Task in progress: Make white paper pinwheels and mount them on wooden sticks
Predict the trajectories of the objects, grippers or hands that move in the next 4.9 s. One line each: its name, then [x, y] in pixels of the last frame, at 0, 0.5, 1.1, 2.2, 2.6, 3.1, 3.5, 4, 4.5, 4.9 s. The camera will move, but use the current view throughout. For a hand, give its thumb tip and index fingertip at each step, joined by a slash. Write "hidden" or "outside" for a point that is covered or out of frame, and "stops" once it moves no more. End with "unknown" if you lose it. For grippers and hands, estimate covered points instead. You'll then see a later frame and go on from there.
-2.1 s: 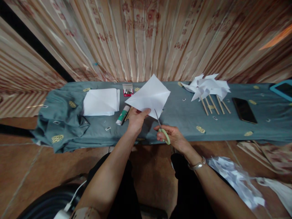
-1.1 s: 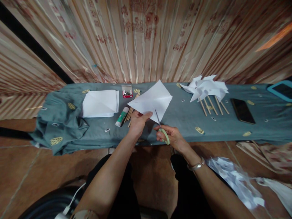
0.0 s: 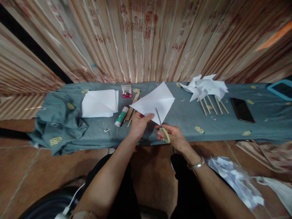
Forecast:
white square paper sheet with diagonal cuts: [156, 102] [157, 102] [158, 103] [158, 104] [157, 105] [139, 101] [163, 114] [166, 113] [151, 106] [144, 101]
scissors with light green handles: [162, 127] [163, 127] [163, 126] [164, 126] [163, 127] [177, 134] [188, 115] [179, 115] [172, 121] [161, 136]
left hand: [156, 114]/[152, 110] [157, 116]/[153, 112] [157, 116]/[153, 113] [158, 117]/[154, 113] [159, 117]/[154, 113] [142, 111]/[137, 103] [152, 121]/[153, 114] [168, 125]/[163, 115] [155, 115]/[150, 112] [149, 109]/[143, 103]
right hand: [155, 134]/[154, 130] [155, 133]/[155, 129] [156, 132]/[156, 131] [156, 131]/[156, 131] [155, 132]/[155, 132] [175, 137]/[170, 138] [178, 121]/[179, 118] [168, 119]/[171, 116] [165, 124]/[164, 123] [158, 138]/[154, 142]

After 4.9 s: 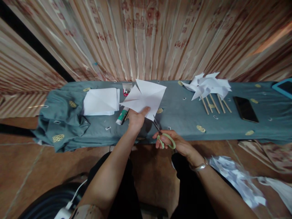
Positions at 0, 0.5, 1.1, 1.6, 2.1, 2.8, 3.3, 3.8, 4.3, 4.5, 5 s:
white square paper sheet with diagonal cuts: [145, 99] [148, 99] [148, 99] [147, 98] [147, 99] [148, 99] [153, 101] [155, 102] stops
scissors with light green handles: [162, 134] [160, 131] [159, 131] [159, 131] [159, 131] [160, 130] [161, 129] stops
left hand: [150, 107]/[144, 102] [153, 109]/[147, 101] [152, 109]/[146, 101] [151, 109]/[145, 102] [151, 109]/[145, 102] [150, 110]/[146, 105] [153, 112]/[152, 110] [154, 114]/[151, 110] [155, 115]/[153, 112] stops

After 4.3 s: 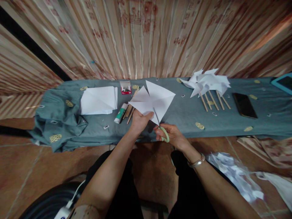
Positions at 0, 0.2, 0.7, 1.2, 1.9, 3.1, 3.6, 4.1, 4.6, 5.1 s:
white square paper sheet with diagonal cuts: [153, 102] [153, 102] [153, 102] [154, 103] [154, 103] [164, 119] [153, 107] [139, 97] [142, 98] [144, 98]
scissors with light green handles: [161, 126] [161, 126] [161, 125] [161, 126] [161, 125] [188, 113] [177, 109] [161, 128] stops
left hand: [153, 113]/[151, 110] [154, 113]/[152, 111] [154, 114]/[152, 111] [155, 114]/[152, 112] [155, 114]/[153, 113] [161, 128]/[158, 122] [161, 116]/[156, 113] [145, 108]/[142, 107] [148, 111]/[145, 109] [149, 113]/[146, 112]
right hand: [155, 131]/[155, 133] [155, 130]/[155, 133] [155, 131]/[155, 132] [154, 130]/[155, 133] [155, 129]/[157, 134] [178, 117]/[178, 115] [167, 110]/[168, 113] [159, 131]/[154, 133] [158, 132]/[155, 135] [158, 133]/[155, 136]

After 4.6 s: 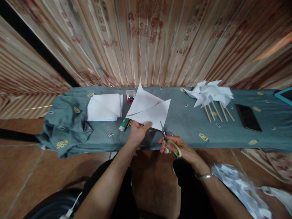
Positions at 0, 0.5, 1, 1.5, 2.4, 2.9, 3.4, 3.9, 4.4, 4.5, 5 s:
white square paper sheet with diagonal cuts: [149, 109] [150, 109] [150, 109] [149, 109] [151, 110] [151, 111] [150, 111] [152, 114] stops
left hand: [154, 122]/[151, 119] [155, 124]/[152, 122] [154, 124]/[151, 120] [154, 124]/[150, 121] [155, 126]/[151, 120] [155, 126]/[152, 122] [156, 126]/[151, 123] [157, 128]/[152, 123] stops
right hand: [164, 144]/[159, 145] [163, 146]/[160, 147] [163, 147]/[161, 149] [162, 150]/[160, 147] [161, 148]/[159, 147] [160, 146]/[159, 147] [159, 146]/[158, 145] [158, 145]/[156, 143] [156, 146]/[155, 141] stops

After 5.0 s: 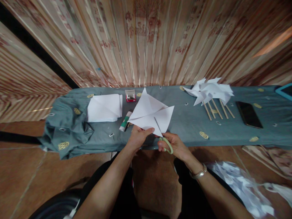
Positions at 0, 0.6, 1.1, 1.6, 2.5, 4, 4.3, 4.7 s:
white square paper sheet with diagonal cuts: [151, 113] [150, 113] [147, 114] [155, 115] [165, 116] [158, 121] [157, 122] [159, 120]
scissors with light green handles: [163, 137] [163, 138] [164, 142] [189, 120] [190, 110] [189, 113] stops
left hand: [157, 128]/[152, 123] [156, 128]/[151, 123] [153, 126]/[150, 120] [158, 126]/[155, 120] [166, 126]/[163, 123] [151, 124]/[151, 115] [129, 118]/[126, 112] [131, 116]/[126, 109]
right hand: [156, 144]/[154, 140] [157, 142]/[156, 143] [158, 148]/[159, 148] [183, 125]/[190, 118] [190, 115]/[193, 111] [163, 119]/[163, 114] [164, 118]/[164, 112] [169, 120]/[167, 115]

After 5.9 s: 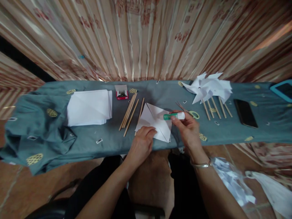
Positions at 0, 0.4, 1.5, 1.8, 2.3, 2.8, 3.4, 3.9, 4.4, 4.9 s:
green and white glue stick: [174, 116] [164, 116] [163, 115] [164, 116] [163, 118] [161, 118] [161, 116] [162, 115] stops
left hand: [150, 138]/[159, 134] [150, 135]/[159, 128] [152, 133]/[160, 129] stops
right hand: [171, 117]/[173, 114] [161, 118]/[162, 115] [157, 119]/[160, 117] [157, 121]/[159, 117] [157, 123]/[159, 119] [155, 123]/[157, 120] [154, 121]/[157, 118] [156, 119]/[158, 117] stops

